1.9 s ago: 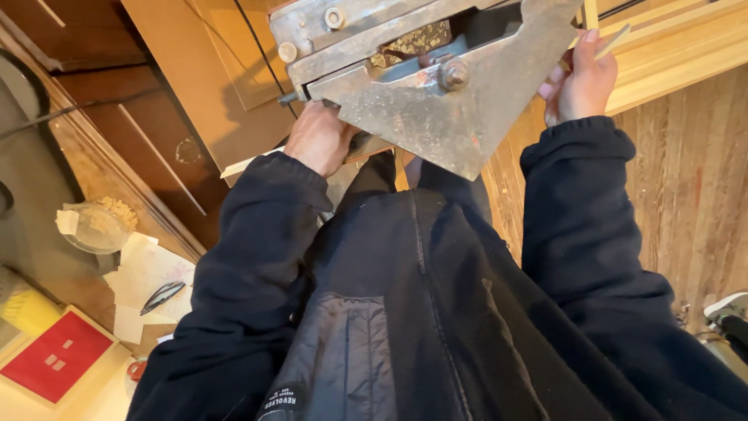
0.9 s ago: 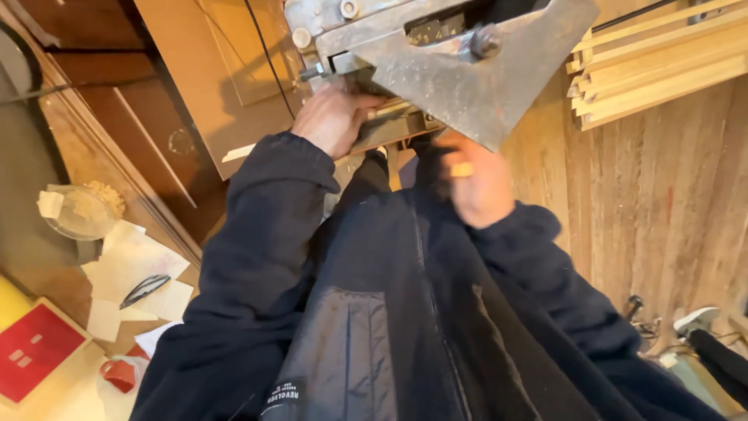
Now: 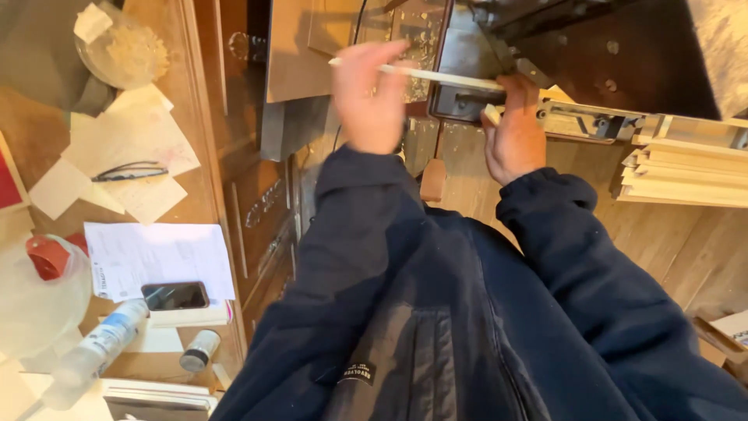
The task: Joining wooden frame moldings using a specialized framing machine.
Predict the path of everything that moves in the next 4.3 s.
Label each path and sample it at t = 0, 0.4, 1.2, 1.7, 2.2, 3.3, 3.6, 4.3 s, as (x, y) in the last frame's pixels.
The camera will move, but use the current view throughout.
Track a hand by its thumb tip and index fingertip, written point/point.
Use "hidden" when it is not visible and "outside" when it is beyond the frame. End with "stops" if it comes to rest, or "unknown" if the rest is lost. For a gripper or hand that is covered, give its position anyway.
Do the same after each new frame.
long pale wooden molding strip: (467, 82) (443, 84) (443, 91) (445, 86) (480, 85) (543, 91) (549, 91) outside
short wooden stick: (492, 115) (488, 117) (483, 122) (486, 117) (504, 116) (558, 184) (647, 157) hidden
left hand: (403, 64)/(394, 44) (323, 84)/(316, 58) (335, 78)/(329, 65) (337, 75)/(331, 63) (254, 104)/(268, 89) (519, 80)/(515, 75) (527, 81)/(525, 77) (522, 83)/(521, 80)
right hand: (482, 120)/(501, 83) (481, 120)/(491, 89) (476, 122)/(486, 97) (480, 117)/(490, 92) (495, 118)/(514, 85) (557, 183)/(566, 169) (653, 168)/(653, 155) (664, 99)/(669, 81)

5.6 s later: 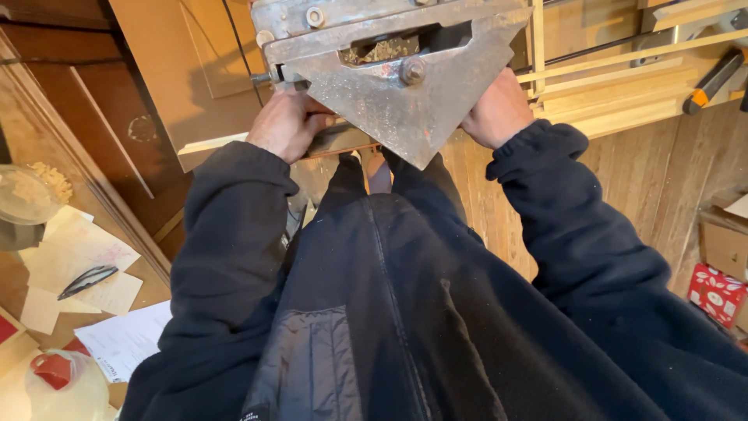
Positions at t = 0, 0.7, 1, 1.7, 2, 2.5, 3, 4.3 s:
long pale wooden molding strip: (528, 77) (358, 114) (358, 111) (523, 76) (522, 73) (526, 73) stops
right hand: (451, 103)/(443, 79) (429, 105)/(431, 78) (418, 112)/(423, 83) (431, 109)/(442, 70) (438, 96)/(447, 66) (446, 105)/(450, 79) (444, 110)/(448, 90) (441, 106)/(451, 88)

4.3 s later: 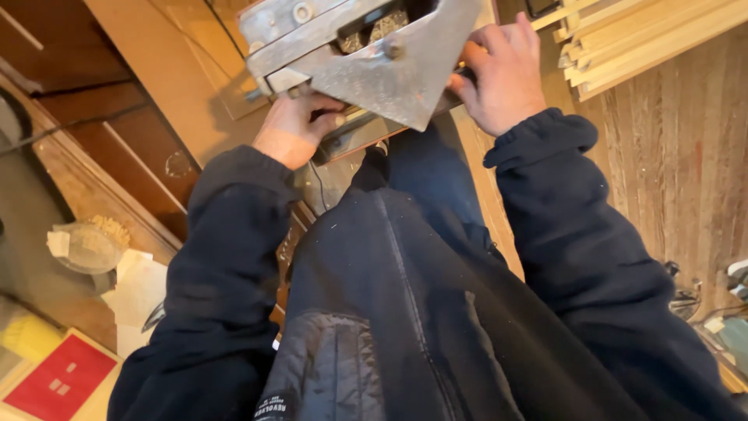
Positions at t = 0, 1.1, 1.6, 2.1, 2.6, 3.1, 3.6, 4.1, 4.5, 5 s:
long pale wooden molding strip: (547, 20) (442, 75) (430, 83) (429, 84) (436, 82) (551, 25) (551, 25) (358, 118) (363, 113) (365, 116)
left hand: (338, 118)/(336, 107) (338, 123)/(333, 101) (338, 126)/(334, 102) (340, 131)/(338, 97) (345, 123)/(345, 92) (340, 119)/(339, 114) stops
right hand: (455, 80)/(462, 58) (451, 88)/(465, 66) (451, 88)/(464, 67) (453, 86)/(466, 67) (455, 87)/(465, 69) (455, 83)/(467, 70) (454, 84)/(463, 66) (456, 86)/(452, 66) stops

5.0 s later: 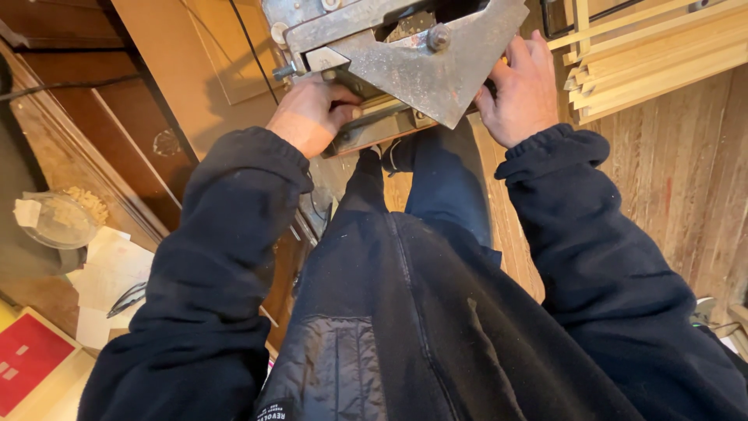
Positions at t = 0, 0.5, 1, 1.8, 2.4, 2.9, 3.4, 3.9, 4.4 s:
long pale wooden molding strip: (381, 106) (377, 103) (380, 105) (367, 109) (589, 38) (360, 116) (369, 106) stops
short wooden stick: hidden hidden hidden hidden hidden (518, 68) (465, 105) (425, 133) hidden
left hand: (354, 110)/(353, 100) (349, 108)/(353, 99) (343, 109)/(346, 104) (348, 112)/(348, 104) (343, 122)/(340, 99) (339, 121)/(342, 111) (343, 114)/(343, 106) (343, 113)/(342, 105) (347, 110)/(338, 101)
right hand: (479, 89)/(473, 69) (479, 90)/(475, 64) (468, 87)/(479, 75) (460, 70)/(460, 32) (485, 70)/(483, 62) (509, 82)/(520, 69) (406, 132)/(411, 129) (399, 126)/(406, 137) (414, 132)/(407, 126)

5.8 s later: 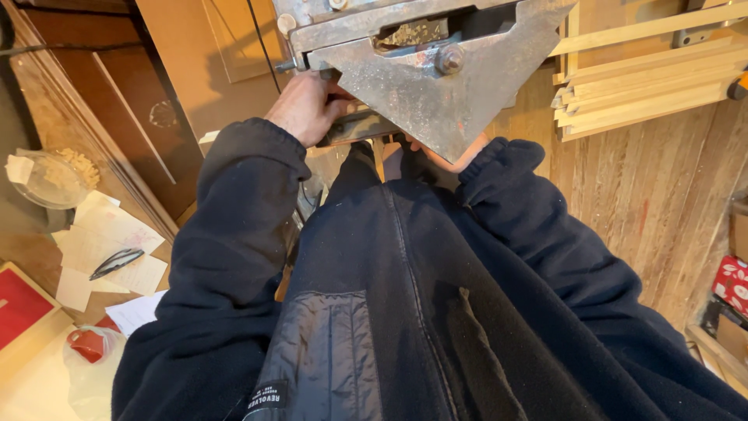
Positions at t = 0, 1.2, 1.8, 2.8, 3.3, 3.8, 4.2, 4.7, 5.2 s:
long pale wooden molding strip: (360, 108) (350, 110) (361, 104) (347, 108) (308, 115) (305, 120) (306, 115) (312, 114) (346, 122)
short wooden stick: hidden (538, 62) (465, 178) (357, 149) (355, 145) (355, 148) (357, 145) (355, 146) (363, 157)
left hand: (347, 106)/(347, 98) (336, 105)/(341, 96) (341, 108)/(345, 96) (336, 104)/(332, 90) (184, 171)/(168, 147) (208, 146)/(198, 134) (212, 136)/(204, 125) (187, 150)/(172, 132) (330, 128)/(332, 109)
right hand: (425, 134)/(410, 121) (542, 70)/(542, 38) (470, 132)/(460, 128) (344, 135)/(345, 100) (341, 132)/(336, 102) (343, 136)/(334, 108) (343, 133)/(337, 105) (345, 131)/(343, 108) (355, 138)/(359, 105)

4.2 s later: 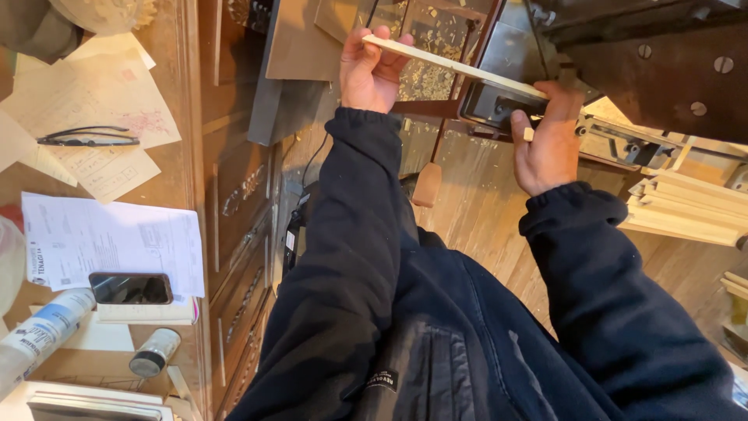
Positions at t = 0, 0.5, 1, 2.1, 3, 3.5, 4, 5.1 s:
long pale wooden molding strip: (497, 80) (508, 81) (548, 104) (540, 96) (529, 95) (526, 91) (529, 93) (532, 98)
short wooden stick: (528, 134) (530, 133) (535, 148) (532, 144) (543, 142) (538, 138) (543, 138) (545, 144)
left hand: (369, 49)/(366, 34) (346, 45)/(344, 17) (540, 100)/(547, 84) (519, 88)/(490, 71) (493, 92)/(471, 96) (493, 86)/(468, 93) (500, 89)/(464, 93) (505, 88)/(463, 90)
right hand: (518, 117)/(542, 85) (527, 114)/(552, 90) (537, 126)/(566, 95) (532, 128)/(569, 94) (545, 123)/(579, 91) (541, 123)/(568, 91) (546, 123)/(577, 89) (548, 127)/(575, 97)

